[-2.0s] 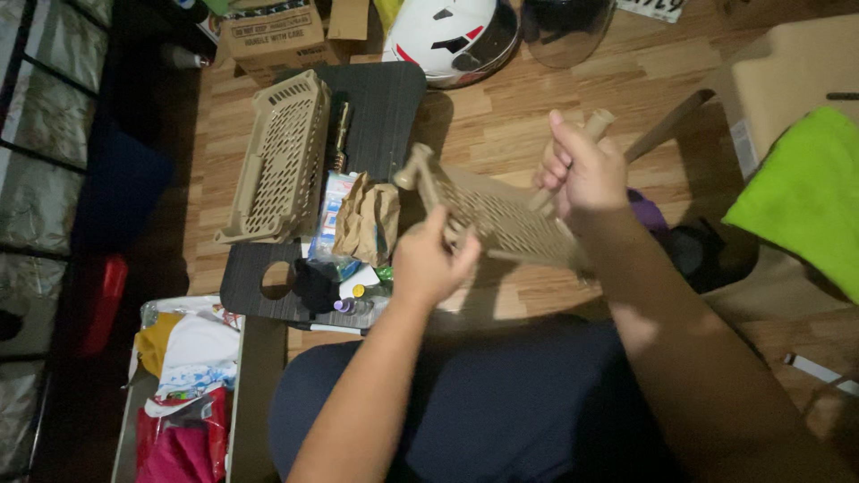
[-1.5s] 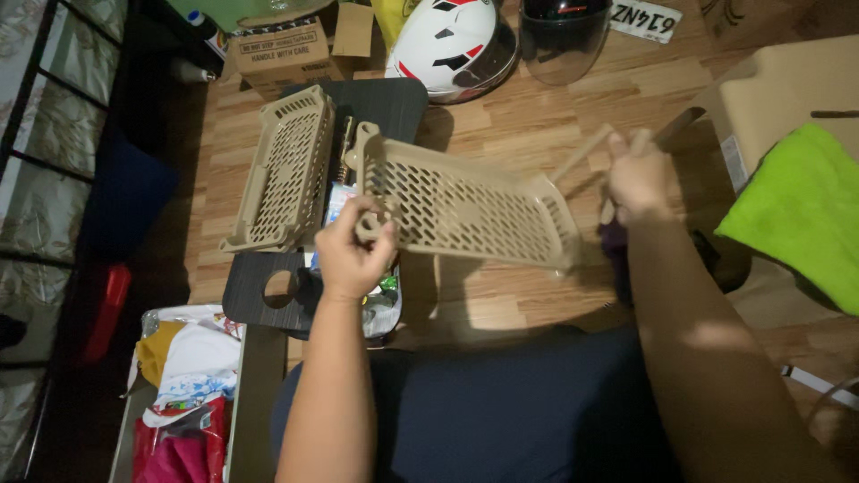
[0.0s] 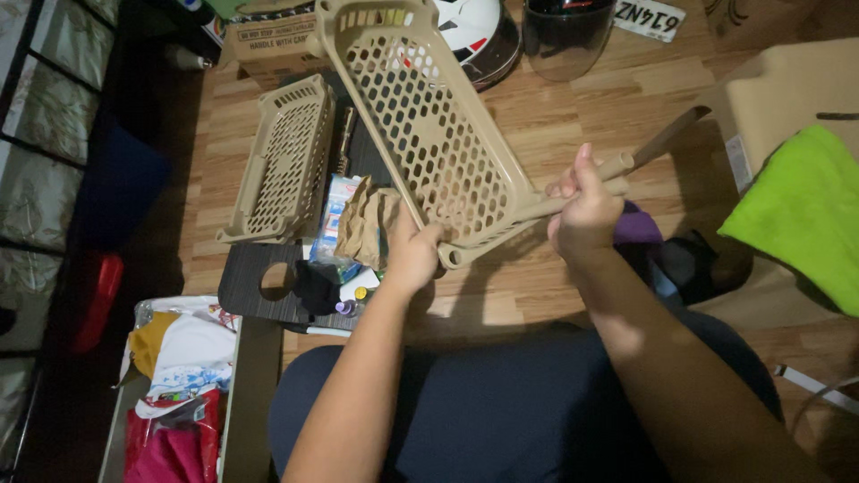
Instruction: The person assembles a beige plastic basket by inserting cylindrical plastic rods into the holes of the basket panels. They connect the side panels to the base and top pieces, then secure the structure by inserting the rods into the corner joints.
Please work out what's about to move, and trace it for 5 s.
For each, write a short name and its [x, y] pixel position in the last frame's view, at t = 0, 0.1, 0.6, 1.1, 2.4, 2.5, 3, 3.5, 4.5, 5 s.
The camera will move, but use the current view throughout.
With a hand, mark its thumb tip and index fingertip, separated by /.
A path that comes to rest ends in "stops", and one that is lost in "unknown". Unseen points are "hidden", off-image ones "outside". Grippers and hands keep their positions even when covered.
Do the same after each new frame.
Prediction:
beige perforated basket with feet: [427, 130] [426, 131] [402, 118] [459, 127] [494, 194] [485, 193] [475, 213] [493, 205] [471, 152] [510, 133]
beige plastic rod: [577, 188] [576, 188] [603, 191] hidden hidden hidden [443, 234] [428, 228] [389, 216] [409, 209]
beige plastic rod: [564, 199] [563, 199] [559, 176] [553, 181] [569, 209] [570, 195] [545, 208] [515, 228] [538, 232] [531, 232]
left hand: [434, 228]/[425, 187] [432, 229]/[429, 191] [410, 219]/[403, 179] [424, 238]/[428, 225] [439, 223]/[455, 236] [393, 201]/[451, 224] [473, 222]/[483, 236] [464, 230]/[463, 240] [414, 214]/[430, 205] [431, 215]/[441, 213]
right hand: [587, 147]/[589, 168] [584, 152]/[587, 168] [595, 158]/[571, 145] [557, 158]/[534, 199] [571, 206]/[561, 238] [552, 179]/[560, 214] [557, 169]/[538, 206] [523, 190]/[512, 218] [502, 202]/[504, 216] [523, 196]/[519, 196]

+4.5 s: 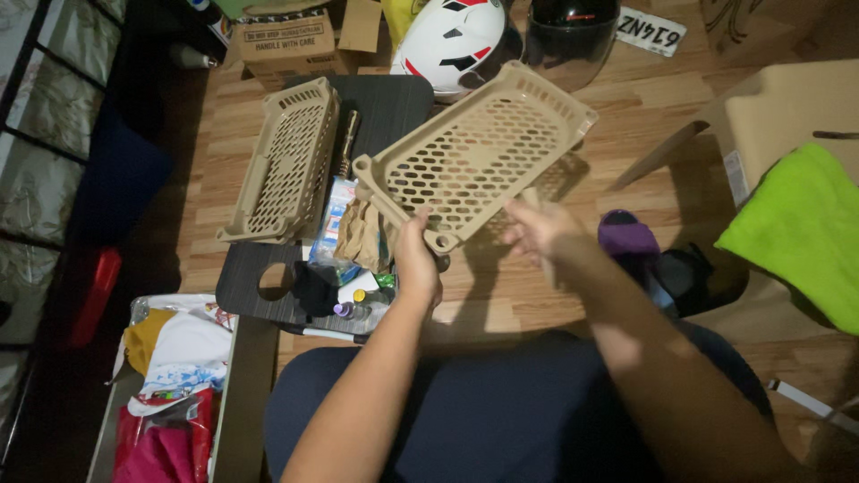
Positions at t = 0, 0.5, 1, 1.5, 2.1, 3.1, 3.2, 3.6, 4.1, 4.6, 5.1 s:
beige perforated basket with feet: [476, 154] [515, 137] [541, 138] [494, 147] [490, 145] [477, 160] [483, 163] [487, 172] [480, 165] [485, 159] [572, 188]
beige plastic rod: [393, 215] [413, 208] [273, 178] [281, 192] [273, 203] [273, 203] [273, 203] [273, 203] [273, 203] hidden hidden
beige plastic rod: [541, 235] [532, 235] [565, 214] [540, 212] [536, 213] [337, 170] [316, 179] [307, 198] [276, 202] hidden hidden
left hand: [418, 213]/[434, 206] [435, 215]/[444, 214] [292, 203]/[261, 174] [287, 215]/[264, 203] [325, 171]/[317, 169] [437, 224]/[438, 211] [440, 226]/[438, 214] [434, 231]/[429, 223] [437, 230]/[430, 221] [440, 221]/[441, 221] [273, 251]/[229, 248]
right hand: [506, 204]/[507, 219] [525, 200]/[522, 199] [548, 187]/[542, 185] [518, 190]/[513, 209] [515, 188]/[511, 200] [320, 167]/[339, 118] [300, 182]/[309, 134] [300, 203]/[296, 200] [288, 192]/[285, 185] [533, 174]/[553, 154] [609, 235]/[611, 239]

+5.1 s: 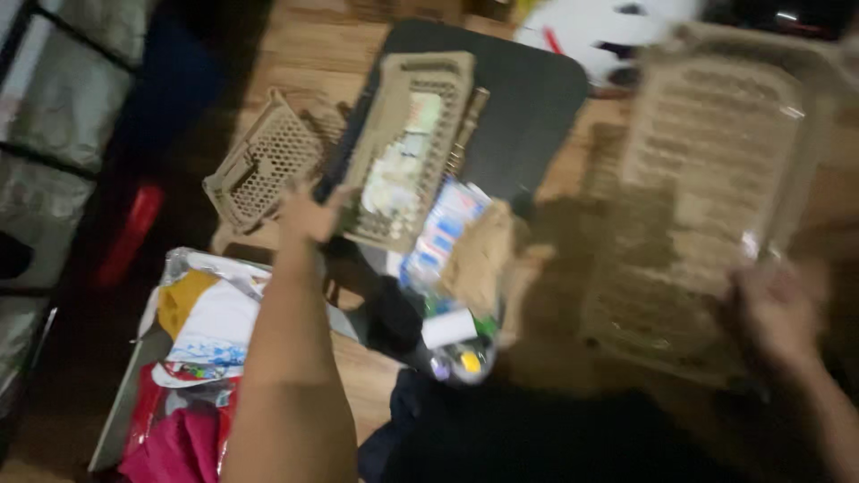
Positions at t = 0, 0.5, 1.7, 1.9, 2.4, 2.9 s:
beige perforated basket with feet: [705, 201] [660, 195] [662, 185] [653, 167] [580, 109] [465, 88]
beige basket tray with paper label and rods: [409, 148] [394, 100] [401, 116] stops
left hand: [339, 187]/[291, 171] [363, 172]/[348, 158] [459, 212]/[453, 194] [450, 208]/[440, 192] [397, 193]/[390, 181] [322, 187]/[317, 185]
right hand: [733, 269]/[732, 274] [670, 234]/[669, 235] [684, 224]/[674, 220] [684, 206]/[676, 204] [620, 149]/[611, 144] [507, 117]/[499, 112]

